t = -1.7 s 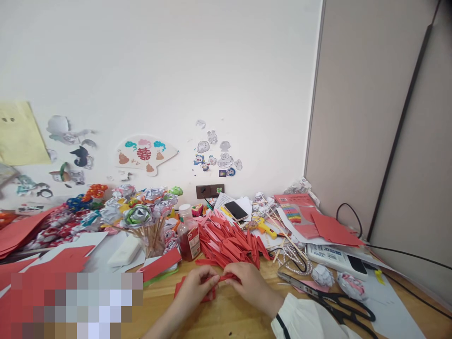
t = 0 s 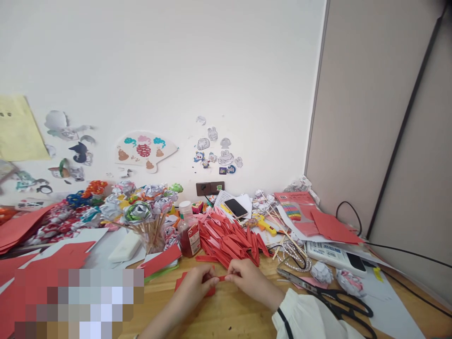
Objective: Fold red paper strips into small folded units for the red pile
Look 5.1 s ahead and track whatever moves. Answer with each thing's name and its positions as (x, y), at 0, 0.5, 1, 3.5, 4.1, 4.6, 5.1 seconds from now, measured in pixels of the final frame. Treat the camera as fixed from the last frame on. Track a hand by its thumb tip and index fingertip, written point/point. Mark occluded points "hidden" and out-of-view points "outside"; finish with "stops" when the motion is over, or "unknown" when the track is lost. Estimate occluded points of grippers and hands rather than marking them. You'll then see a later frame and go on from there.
narrow folded red paper strip: (222, 279) (221, 273) (222, 269) hidden hidden hidden hidden
rectangular red paper piece: (196, 286) (196, 286) (196, 286) (196, 286) (201, 283) (201, 279) (218, 282)
left hand: (220, 279)/(215, 287) (216, 274)/(208, 282) (214, 268)/(208, 279) (200, 266)/(201, 273) (206, 288)/(210, 270) (209, 263)/(208, 270) (221, 271)/(219, 270)
right hand: (226, 279)/(228, 280) (229, 271)/(232, 275) (231, 267)/(236, 272) (240, 260)/(234, 258) (239, 261)/(234, 261) (235, 264)/(230, 262) (223, 269)/(224, 269)

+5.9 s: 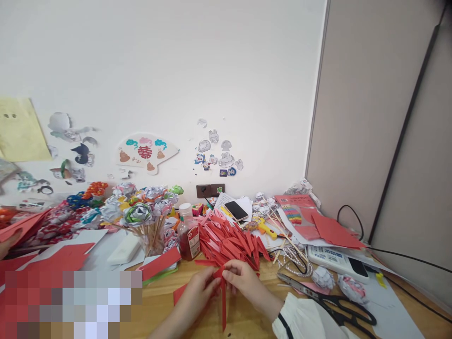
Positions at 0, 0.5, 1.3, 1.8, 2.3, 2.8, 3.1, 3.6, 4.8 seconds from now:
left hand: (222, 277)/(221, 286) (216, 269)/(217, 279) (221, 273)/(220, 282) (226, 277)/(223, 284) (225, 275)/(222, 285) (224, 275)/(222, 287) (226, 276)/(224, 287) (228, 277)/(224, 289) (229, 280)/(227, 288)
right hand: (224, 271)/(222, 272) (228, 265)/(227, 278) (220, 275)/(225, 282) (225, 266)/(229, 276) (226, 265)/(228, 279) (224, 268)/(226, 279) (225, 268)/(226, 279) (226, 266)/(228, 278) (227, 265)/(229, 276)

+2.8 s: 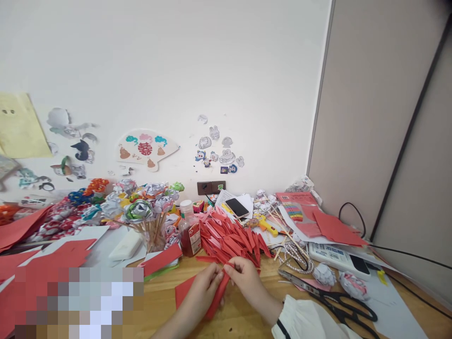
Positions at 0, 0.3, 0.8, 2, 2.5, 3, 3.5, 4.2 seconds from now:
rectangular red paper piece: (218, 293) (217, 293) (218, 292) (219, 286) (217, 289) (223, 268) (226, 266) (224, 274)
left hand: (225, 271)/(223, 283) (227, 272)/(225, 283) (229, 273)/(225, 285) (230, 277)/(228, 284) (229, 276)/(225, 287) (227, 274)/(216, 280) (226, 272)/(218, 280) (216, 261)/(215, 275)
right hand: (225, 265)/(227, 275) (226, 264)/(227, 275) (227, 263)/(228, 274) (227, 262)/(230, 273) (223, 273)/(227, 277) (232, 255)/(238, 262) (226, 263)/(226, 261) (235, 252)/(233, 253)

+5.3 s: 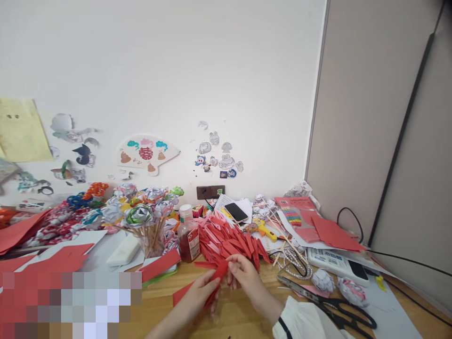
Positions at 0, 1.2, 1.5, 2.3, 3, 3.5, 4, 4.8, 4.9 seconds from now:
rectangular red paper piece: (218, 278) (216, 293) (215, 291) (215, 293) (215, 295) (218, 301) (221, 306) stops
left hand: (225, 278)/(225, 285) (221, 283)/(220, 290) (223, 280)/(223, 285) (223, 279)/(220, 289) (222, 280)/(220, 292) (223, 273)/(220, 289) (223, 274)/(223, 286) (225, 281)/(219, 296) (225, 281)/(218, 297)
right hand: (230, 262)/(227, 264) (227, 269)/(225, 277) (230, 266)/(225, 276) (222, 279)/(225, 281) (222, 278)/(227, 285) (227, 277)/(221, 275) (227, 278)/(218, 275) (226, 281)/(219, 280) (226, 281)/(219, 281)

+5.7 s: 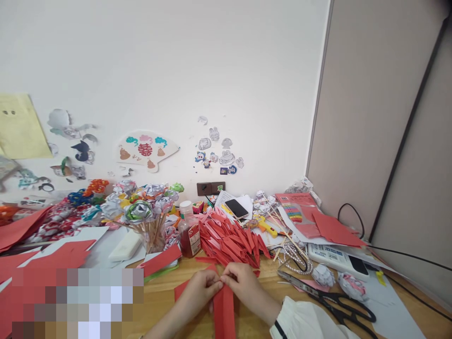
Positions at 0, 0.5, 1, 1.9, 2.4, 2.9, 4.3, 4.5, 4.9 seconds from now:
rectangular red paper piece: (224, 307) (225, 304) (229, 293) (217, 286) (216, 286) (216, 287) (216, 288) (215, 287) (222, 296)
left hand: (225, 280)/(217, 291) (225, 279)/(218, 288) (226, 282)/(219, 285) (219, 274)/(218, 280) (218, 273)/(218, 280) (222, 274)/(221, 280) (223, 276)/(220, 285) (220, 275)/(218, 283) (225, 281)/(225, 282)
right hand: (224, 279)/(222, 283) (226, 277)/(219, 275) (227, 273)/(222, 269) (230, 260)/(223, 263) (226, 265)/(221, 270) (222, 274)/(225, 275) (222, 275)/(230, 281) (223, 272)/(229, 283) (226, 270)/(229, 281)

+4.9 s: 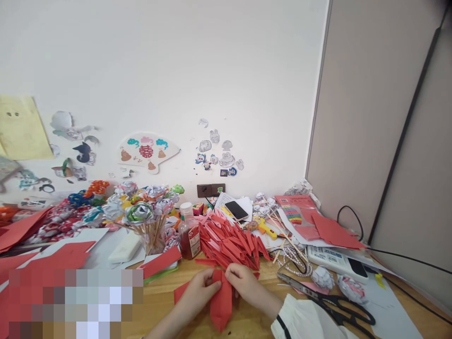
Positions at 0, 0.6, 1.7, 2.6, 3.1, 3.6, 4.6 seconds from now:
rectangular red paper piece: (221, 299) (223, 299) (222, 305) (222, 305) (224, 305) (225, 305) (218, 275)
left hand: (225, 283)/(224, 284) (218, 266)/(221, 281) (220, 270)/(220, 280) (223, 272)/(218, 284) (224, 277)/(220, 285) (226, 280)/(218, 285) (214, 263)/(206, 273)

